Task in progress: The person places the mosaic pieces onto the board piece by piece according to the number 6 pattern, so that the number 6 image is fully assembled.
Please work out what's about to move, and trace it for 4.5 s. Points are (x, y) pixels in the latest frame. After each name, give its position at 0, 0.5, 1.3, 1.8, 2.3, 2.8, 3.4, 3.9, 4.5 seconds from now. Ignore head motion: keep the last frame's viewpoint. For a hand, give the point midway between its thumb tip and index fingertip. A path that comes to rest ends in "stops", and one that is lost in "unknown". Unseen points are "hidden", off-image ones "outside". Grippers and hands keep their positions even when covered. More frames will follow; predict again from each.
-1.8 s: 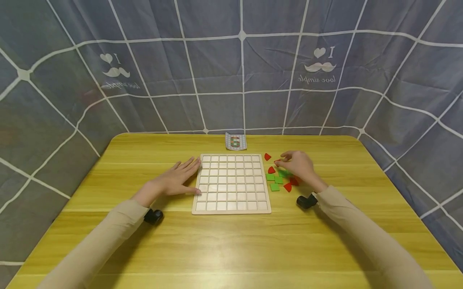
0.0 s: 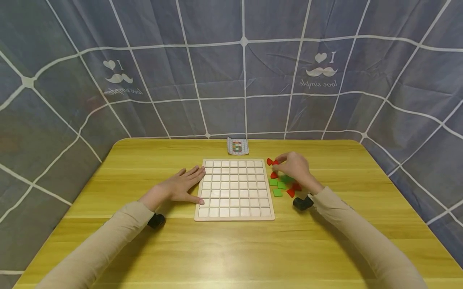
red quarter-circle mosaic piece: (276, 163) (262, 163) (244, 167) (242, 169) stops
right hand: (272, 164) (258, 164) (240, 169) (238, 171) (237, 171) (244, 168) (265, 165) (283, 166) (296, 169)

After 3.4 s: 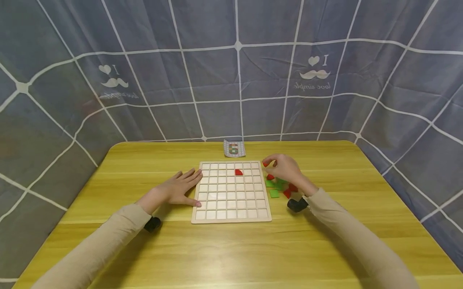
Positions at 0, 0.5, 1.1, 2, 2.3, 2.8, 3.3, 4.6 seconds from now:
orange square mosaic piece: (293, 170) (293, 170) (293, 170) (294, 171) (295, 170) (290, 168) (276, 170) (244, 169)
right hand: (261, 167) (279, 167) (292, 170) (292, 171) (293, 171) (287, 170) (274, 172) (242, 171)

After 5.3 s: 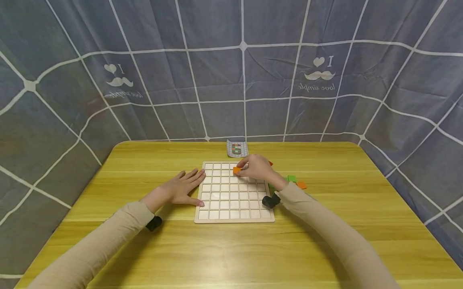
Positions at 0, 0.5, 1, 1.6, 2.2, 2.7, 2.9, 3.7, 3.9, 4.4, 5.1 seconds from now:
right hand: (233, 171) (231, 174) (231, 174) (235, 171) (251, 165) (262, 164) (264, 164) (268, 165) stops

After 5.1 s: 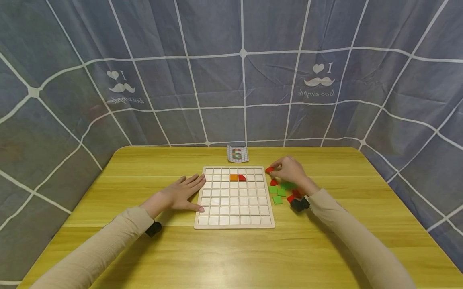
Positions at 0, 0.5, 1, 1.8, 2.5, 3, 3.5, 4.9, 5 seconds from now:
red quarter-circle mosaic piece: (269, 170) (261, 173) (249, 173) (232, 175) (226, 177) stops
right hand: (267, 172) (259, 173) (247, 174) (230, 176) (224, 178) (223, 178) (223, 178) (249, 172) (252, 172)

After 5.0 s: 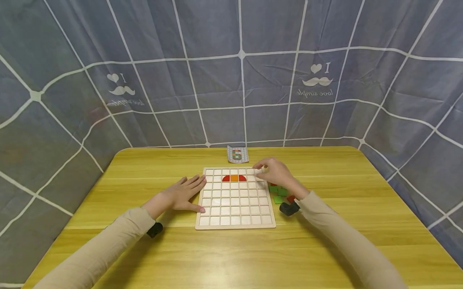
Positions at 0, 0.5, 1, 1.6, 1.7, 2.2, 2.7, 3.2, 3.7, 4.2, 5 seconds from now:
green square mosaic piece: hidden hidden hidden (292, 183) (292, 183) (292, 183) (293, 183) (291, 180) (279, 179) (265, 177) (241, 177)
right hand: (252, 172) (269, 174) (286, 179) (291, 183) (291, 183) (291, 183) (291, 183) (289, 181) (277, 181) (262, 179) (239, 179)

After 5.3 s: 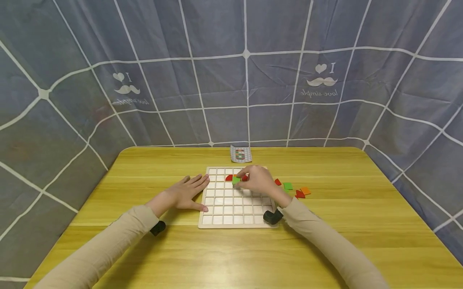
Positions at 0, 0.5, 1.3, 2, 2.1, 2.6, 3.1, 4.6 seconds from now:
green square mosaic piece: (237, 180) (230, 182) stops
right hand: (233, 182) (227, 183) (225, 185) (226, 185) (227, 184) (237, 180) (257, 176) (304, 190)

